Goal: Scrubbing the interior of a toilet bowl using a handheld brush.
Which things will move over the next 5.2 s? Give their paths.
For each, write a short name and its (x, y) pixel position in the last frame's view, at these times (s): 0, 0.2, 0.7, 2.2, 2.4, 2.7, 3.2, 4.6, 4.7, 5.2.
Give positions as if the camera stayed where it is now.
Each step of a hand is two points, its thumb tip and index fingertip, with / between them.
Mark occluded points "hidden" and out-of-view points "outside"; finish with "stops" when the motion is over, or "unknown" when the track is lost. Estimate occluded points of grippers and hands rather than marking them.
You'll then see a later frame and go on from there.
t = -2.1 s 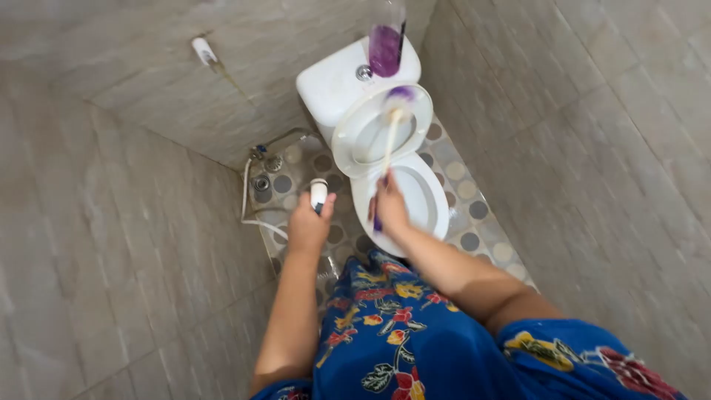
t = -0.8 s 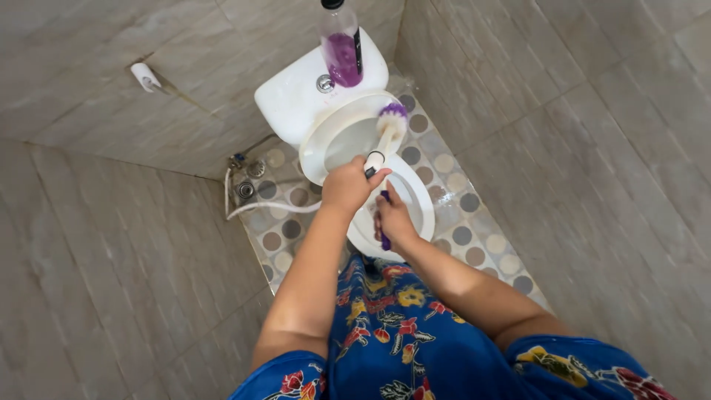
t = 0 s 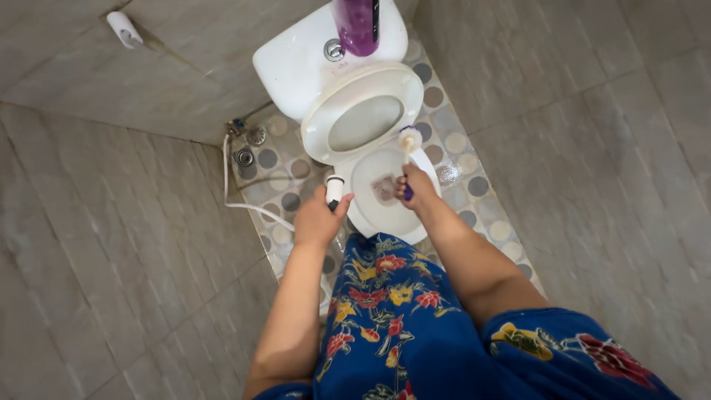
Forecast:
purple and white toilet brush: (409, 159) (335, 182) (341, 191) (324, 199) (334, 196) (335, 189) (335, 184) (341, 164) (343, 158) (359, 128)
white bidet sprayer with hose: (333, 192) (336, 198) (308, 215) (252, 238) (256, 243) (256, 239) (278, 225) (274, 207) (269, 209) (275, 205)
left hand: (352, 196)/(328, 197) (352, 201)/(330, 202) (324, 217)/(304, 218) (268, 239)/(252, 241) (269, 243)/(253, 246) (272, 242)/(255, 246) (294, 227)/(277, 231) (290, 208)/(272, 212) (286, 210)/(268, 215) (292, 206)/(273, 212)
right hand: (403, 166)/(403, 163) (349, 202)/(347, 212) (348, 192)/(350, 197) (339, 223)/(339, 207) (341, 212)/(342, 199) (351, 214)/(349, 197) (351, 205)/(349, 189) (363, 199)/(359, 176) (369, 201)/(365, 179) (380, 179)/(380, 153)

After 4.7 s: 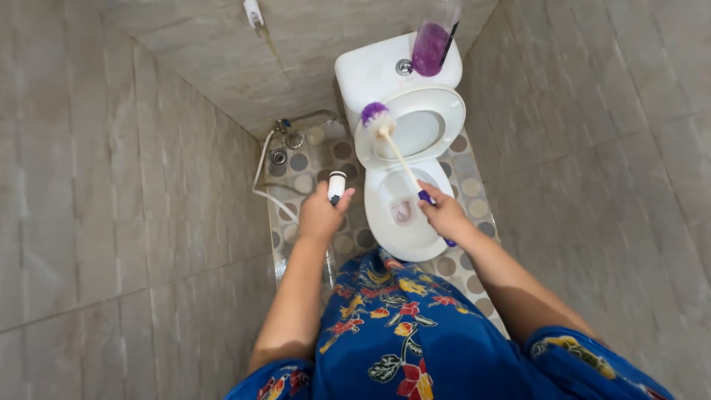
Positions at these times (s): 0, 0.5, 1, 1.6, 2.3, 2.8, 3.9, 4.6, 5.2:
purple and white toilet brush: (404, 164) (429, 139) (429, 143) (451, 145) (454, 153) (436, 145) (468, 173) (458, 183) (404, 196)
white bidet sprayer with hose: (336, 188) (342, 185) (349, 188) (347, 180) (374, 165) (427, 154) (454, 172) (431, 177) (383, 175)
left hand: (353, 191)/(331, 194) (359, 189)/(336, 193) (364, 192)/(344, 192) (364, 184)/(342, 185) (392, 171)/(369, 168) (444, 163)/(415, 159) (469, 182)/(444, 176) (447, 186)/(421, 182) (399, 182)/(373, 182)
right hand: (419, 208)/(418, 188) (437, 188)/(441, 166) (433, 192)/(438, 168) (457, 194)/(462, 171) (447, 188)/(457, 169) (433, 195)/(442, 172) (462, 189)/(463, 180) (456, 190)/(455, 186) (406, 198)/(408, 203)

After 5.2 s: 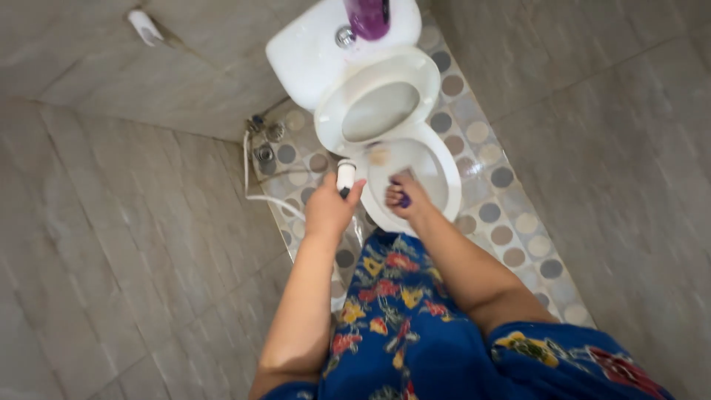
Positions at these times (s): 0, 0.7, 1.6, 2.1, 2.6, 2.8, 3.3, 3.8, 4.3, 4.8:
purple and white toilet brush: (390, 173) (432, 149) (419, 147) (407, 151) (439, 143) (453, 137) (369, 158) (414, 166) (441, 165) (426, 131)
white bidet sprayer with hose: (345, 178) (353, 191) (359, 182) (345, 178) (340, 182) (338, 181) (349, 174) (344, 165) (345, 175) (334, 170)
white toilet seat: (378, 104) (378, 104) (378, 104) (378, 104) (378, 104) (391, 103) (390, 107) (404, 121) (400, 112) (390, 102)
left hand: (363, 183)/(339, 187) (370, 197)/(348, 195) (379, 187)/(353, 191) (364, 182)/(340, 186) (359, 186)/(336, 187) (358, 184)/(333, 189) (368, 178)/(347, 177) (364, 169)/(339, 172) (365, 178)/(339, 182) (353, 172)/(330, 175)
right hand: (393, 175)/(396, 180) (428, 161)/(430, 153) (409, 165)/(410, 156) (412, 177)/(412, 159) (467, 158)/(473, 169) (475, 172)/(476, 169) (373, 159)/(371, 171) (413, 178)/(411, 169) (435, 172)/(433, 169) (420, 146)/(416, 142)

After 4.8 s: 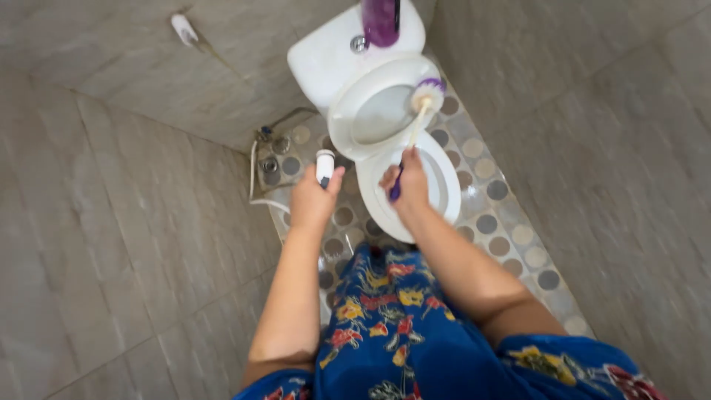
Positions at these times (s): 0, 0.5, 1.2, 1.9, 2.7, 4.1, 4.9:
purple and white toilet brush: (414, 136) (397, 134) (383, 156) (381, 172) (433, 181) (357, 149) (418, 111)
white bidet sprayer with hose: (324, 168) (323, 169) (319, 168) (320, 171) (336, 147) (317, 152) (321, 148)
left hand: (342, 170)/(321, 174) (342, 170)/(320, 178) (336, 170)/(316, 174) (338, 172)/(317, 179) (355, 152)/(329, 158) (336, 154)/(312, 161) (341, 151)/(315, 158)
right hand: (408, 149)/(405, 146) (388, 155)/(385, 151) (379, 182)/(381, 167) (374, 194)/(376, 185) (436, 219)/(437, 197) (384, 198)/(382, 170) (421, 151)/(426, 129)

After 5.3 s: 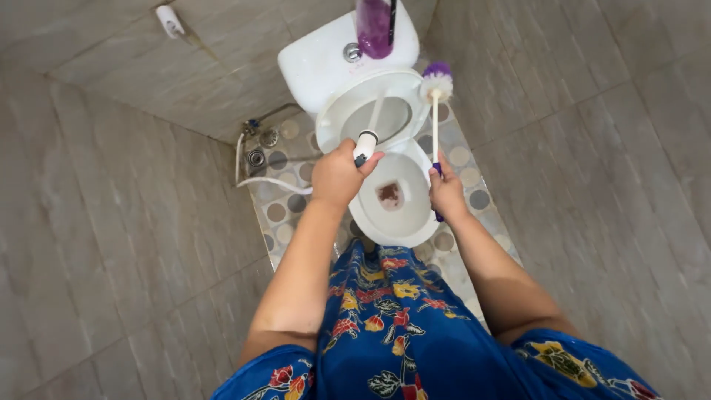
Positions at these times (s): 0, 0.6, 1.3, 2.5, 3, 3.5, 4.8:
purple and white toilet brush: (435, 137) (420, 137) (404, 192) (359, 190) (362, 196) (363, 169) (370, 199)
white bidet sprayer with hose: (364, 148) (398, 153) (394, 171) (344, 203) (329, 189) (328, 177) (340, 203)
left hand: (382, 157)/(354, 159) (414, 163)/(385, 158) (409, 180)/(381, 176) (358, 208)/(335, 211) (344, 193)/(320, 198) (346, 183)/(318, 187) (355, 207)/(333, 211)
right hand: (428, 173)/(434, 155) (413, 188)/(424, 168) (403, 193)/(401, 197) (355, 221)/(361, 206) (367, 216)/(362, 208) (375, 207)/(368, 190) (391, 234)/(389, 213)

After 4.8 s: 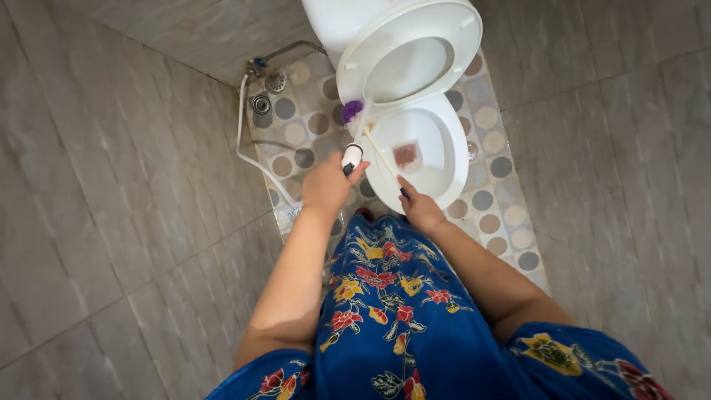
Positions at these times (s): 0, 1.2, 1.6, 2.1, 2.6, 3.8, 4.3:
purple and white toilet brush: (381, 157) (417, 218) (403, 217) (439, 253) (485, 216) (477, 234) (473, 212)
white bidet sprayer with hose: (351, 159) (374, 224) (405, 240) (441, 265) (444, 228) (451, 220) (447, 217)
left hand: (368, 165)/(342, 167) (385, 235)/(364, 228) (416, 254)/(395, 243) (448, 281)/(429, 264) (456, 239)/(432, 231) (461, 231)/(438, 222) (461, 226)/(434, 221)
right hand: (401, 197)/(400, 174) (426, 245)/(431, 234) (410, 249)/(411, 235) (461, 291)/(457, 271) (495, 259)/(498, 239) (481, 276)/(485, 255) (481, 252)/(483, 232)

